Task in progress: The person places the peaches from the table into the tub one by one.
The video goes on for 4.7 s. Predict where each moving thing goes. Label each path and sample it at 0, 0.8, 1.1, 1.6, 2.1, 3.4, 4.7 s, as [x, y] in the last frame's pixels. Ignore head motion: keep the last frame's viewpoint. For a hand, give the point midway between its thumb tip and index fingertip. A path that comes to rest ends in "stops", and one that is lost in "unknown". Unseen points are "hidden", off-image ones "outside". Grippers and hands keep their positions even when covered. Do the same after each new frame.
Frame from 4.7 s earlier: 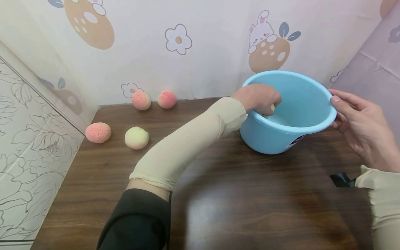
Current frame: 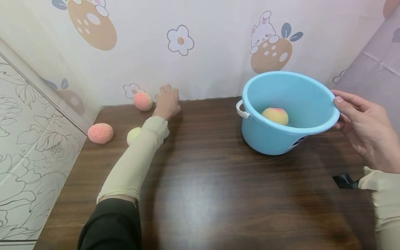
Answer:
pink peach: hidden hidden hidden [181, 101] [196, 97] [230, 80] [282, 97]
left hand: [181, 99] [179, 104] [184, 106] [192, 102] [207, 96] [241, 80] [297, 102]

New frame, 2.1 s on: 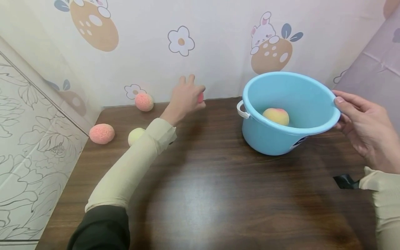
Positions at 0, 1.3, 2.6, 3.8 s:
pink peach: [196, 97] [230, 79] [282, 97] [276, 110]
left hand: [208, 96] [241, 80] [298, 102] [287, 115]

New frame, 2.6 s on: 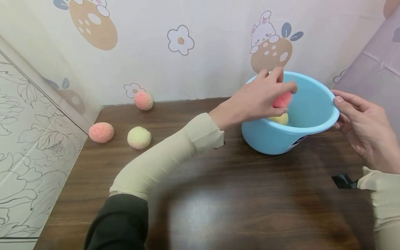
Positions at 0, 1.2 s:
pink peach: [281, 97] [275, 110]
left hand: [297, 102] [286, 115]

